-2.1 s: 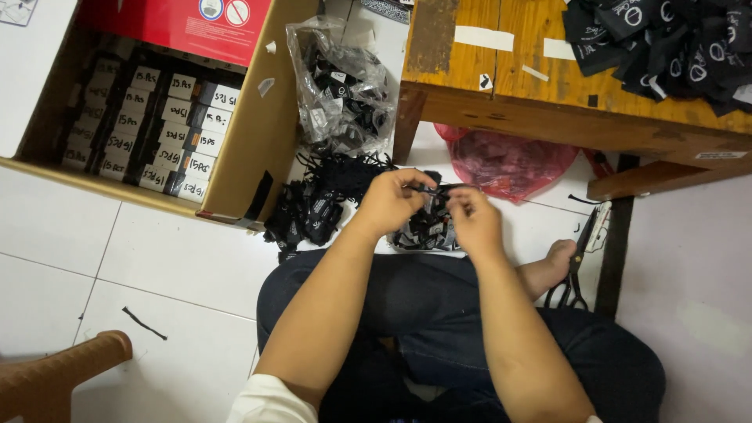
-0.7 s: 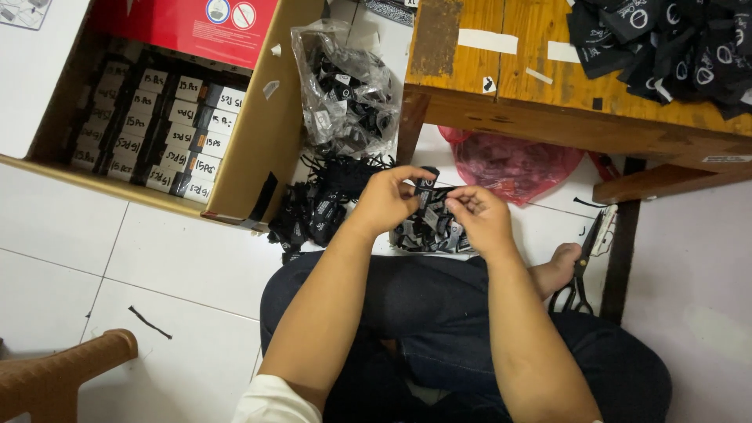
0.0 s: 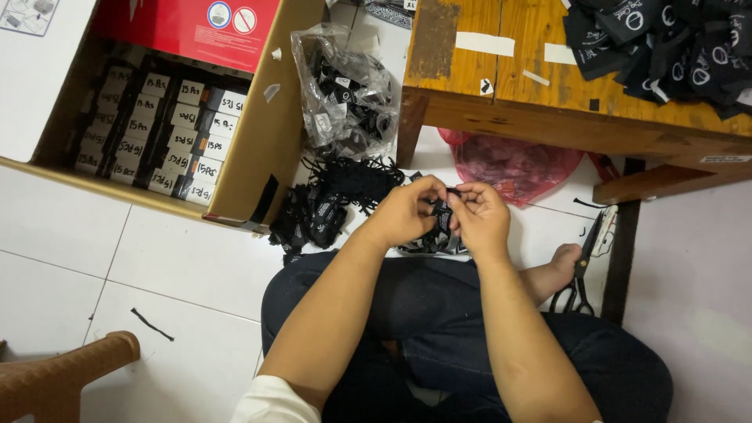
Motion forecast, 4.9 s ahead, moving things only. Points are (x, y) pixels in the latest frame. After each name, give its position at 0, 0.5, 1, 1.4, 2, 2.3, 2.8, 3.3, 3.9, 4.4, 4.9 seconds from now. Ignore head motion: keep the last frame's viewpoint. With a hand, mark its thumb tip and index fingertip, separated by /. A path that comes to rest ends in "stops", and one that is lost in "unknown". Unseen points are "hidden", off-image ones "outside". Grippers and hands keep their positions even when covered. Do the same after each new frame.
stack of black fabric labels: (437, 206) (444, 196) (425, 185) (424, 183) (422, 184) (422, 184) (424, 198) (430, 203) (433, 205) (431, 203) (419, 181)
black fabric label: hidden hidden hidden hidden (456, 195) (461, 202) (440, 203) hidden hidden hidden hidden
left hand: (431, 222)/(443, 197) (434, 218)/(442, 209) (421, 202)/(425, 186) (420, 202)/(424, 185) (416, 203)/(425, 184) (416, 204)/(426, 184) (419, 212)/(431, 197) (425, 217)/(429, 196) (428, 214)/(434, 197) (430, 216)/(438, 199) (417, 199)/(424, 181)
right hand: (453, 196)/(460, 189) (450, 194)/(460, 185) (433, 231)/(436, 220) (437, 227)/(443, 219) (453, 206)/(455, 201) (452, 210)/(452, 204) (443, 228)/(438, 191) (437, 219)/(452, 177) (448, 206)/(468, 173) (442, 207)/(459, 181) (434, 222)/(435, 205)

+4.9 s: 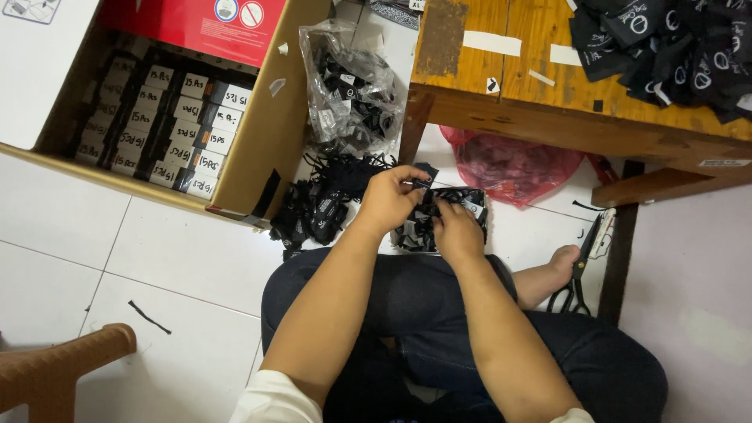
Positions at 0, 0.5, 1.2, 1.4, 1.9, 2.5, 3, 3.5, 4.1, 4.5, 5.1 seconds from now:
stack of black fabric labels: (422, 179) (428, 179) (433, 192) (440, 194) (442, 192) (443, 191) (422, 183) (420, 184) (432, 186) (446, 192) (449, 194)
black fabric label: hidden hidden hidden hidden hidden hidden hidden (431, 220) (450, 190) hidden hidden
left hand: (420, 196)/(426, 179) (422, 199)/(431, 181) (430, 206)/(440, 187) (431, 206)/(443, 182) (437, 208)/(443, 174) (437, 206)/(442, 179) (418, 190)/(426, 176) (415, 190)/(423, 174) (431, 204)/(437, 175) (430, 206)/(435, 174) (444, 207)/(440, 188)
right hand: (435, 220)/(436, 203) (441, 212)/(442, 209) (459, 196)/(467, 189) (453, 199)/(464, 190) (454, 198)/(465, 186) (455, 196)/(469, 183) (433, 222)/(437, 201) (433, 224)/(433, 221) (442, 215)/(454, 185) (441, 213)/(469, 173) (452, 200)/(458, 200)

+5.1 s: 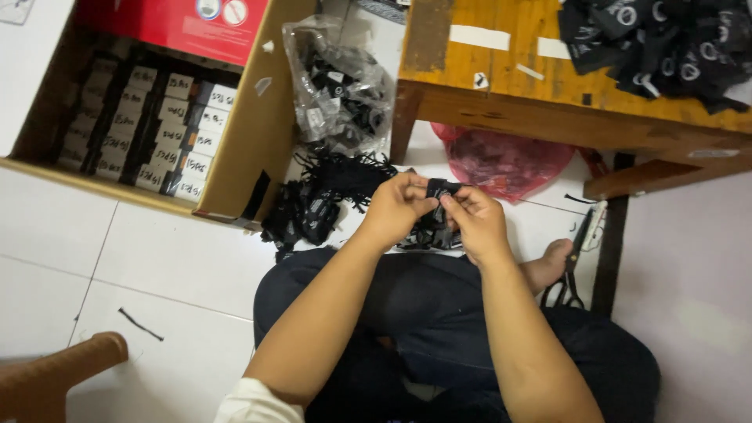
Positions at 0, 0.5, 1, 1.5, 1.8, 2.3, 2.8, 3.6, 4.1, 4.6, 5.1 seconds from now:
stack of black fabric labels: (439, 192) (441, 220) (441, 219) (445, 221) (444, 221) (441, 228) (438, 230) (440, 229) (437, 223) (431, 207) (435, 208)
left hand: (435, 205)/(431, 186) (431, 217)/(441, 216) (438, 215)/(445, 206) (441, 225)/(438, 214) (449, 229)/(442, 224) (447, 227)/(436, 221) (445, 230)/(435, 224) (445, 229)/(436, 223) (443, 223)/(430, 216) (448, 220)/(424, 195) (451, 224)/(446, 215)
right hand: (443, 198)/(449, 198) (446, 218)/(454, 218) (451, 213)/(453, 212) (452, 215)/(455, 211) (451, 217)/(457, 214) (446, 221)/(446, 218) (439, 243)/(447, 226) (429, 245)/(444, 224) (434, 236)/(444, 227) (443, 226)/(448, 221) (455, 222)/(456, 215)

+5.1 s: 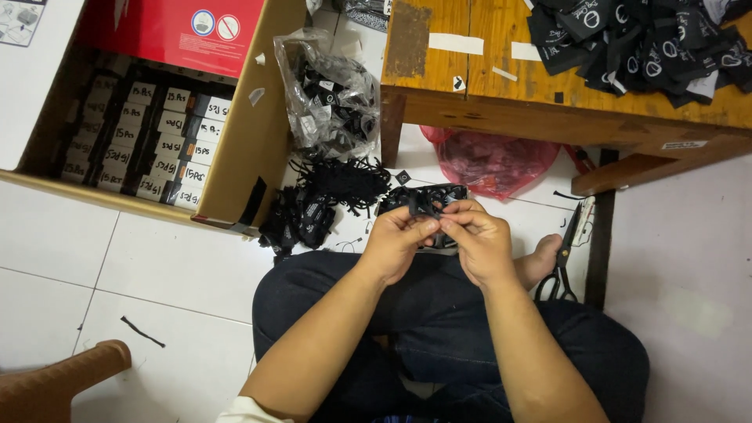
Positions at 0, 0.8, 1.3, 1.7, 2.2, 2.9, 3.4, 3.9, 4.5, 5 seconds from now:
stack of black fabric labels: (423, 209) (417, 213) (432, 225) (430, 229) (427, 219) (412, 216) (406, 205) (409, 208) (427, 210) (431, 213)
left hand: (439, 224)/(434, 216) (430, 213)/(429, 208) (426, 226)/(422, 219) (426, 237)/(418, 230) (442, 235)/(426, 204) (410, 201)/(417, 202) (406, 202)/(419, 200) (413, 211)/(423, 208) (421, 224)/(429, 233) (423, 229)/(430, 228)
right hand: (443, 221)/(444, 215) (433, 226)/(434, 220) (442, 231)/(443, 223) (435, 244)/(440, 236) (430, 234)/(437, 231) (419, 248)/(428, 222) (411, 239)/(417, 235) (414, 237)/(414, 237) (432, 218)/(431, 200) (433, 218)/(434, 194)

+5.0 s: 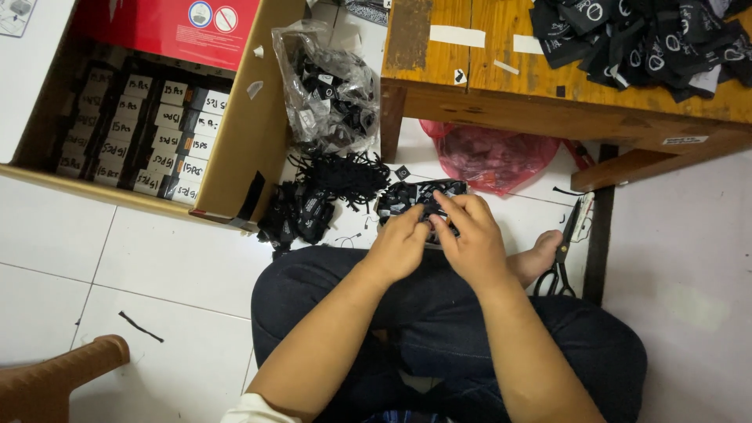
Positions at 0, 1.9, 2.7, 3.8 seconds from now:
left hand: (423, 225)/(430, 225) (428, 223)/(443, 226) (416, 212)/(441, 201) (432, 219)/(446, 218)
right hand: (433, 214)/(434, 190) (497, 421)/outside (420, 227)/(425, 224) (444, 211)/(450, 210)

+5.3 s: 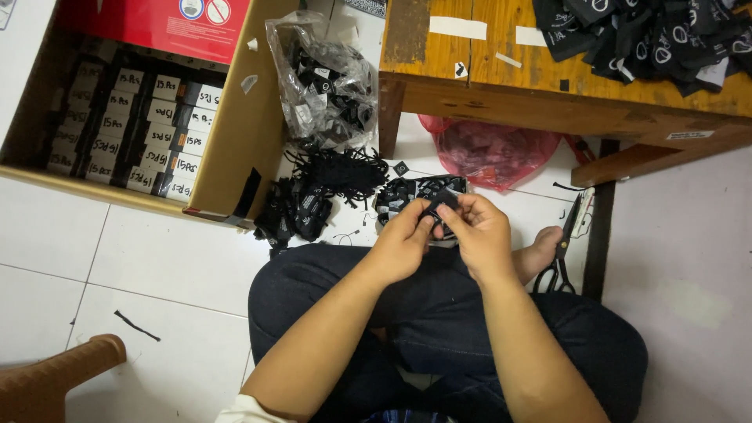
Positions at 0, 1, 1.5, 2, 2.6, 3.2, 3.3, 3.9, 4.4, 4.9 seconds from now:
stack of black fabric labels: (438, 209) (427, 205) (434, 205) (432, 203) (429, 201) (432, 204) (432, 202) (425, 200) (440, 207) (432, 203)
left hand: (429, 218)/(441, 222) (420, 209)/(433, 205) (427, 216)/(441, 210) (423, 213)/(437, 204) (418, 213)/(430, 197) (434, 222)/(439, 200) (426, 216)/(436, 200) (411, 204)/(430, 194) (436, 220)/(442, 200) (427, 215)/(436, 199)
right hand: (434, 207)/(444, 201) (421, 221)/(434, 207) (443, 207)/(453, 204) (443, 209)/(453, 203) (432, 221)/(433, 222) (441, 210)/(449, 209) (440, 210)/(448, 210) (425, 219)/(426, 218) (440, 209)/(460, 203) (437, 208)/(454, 203)

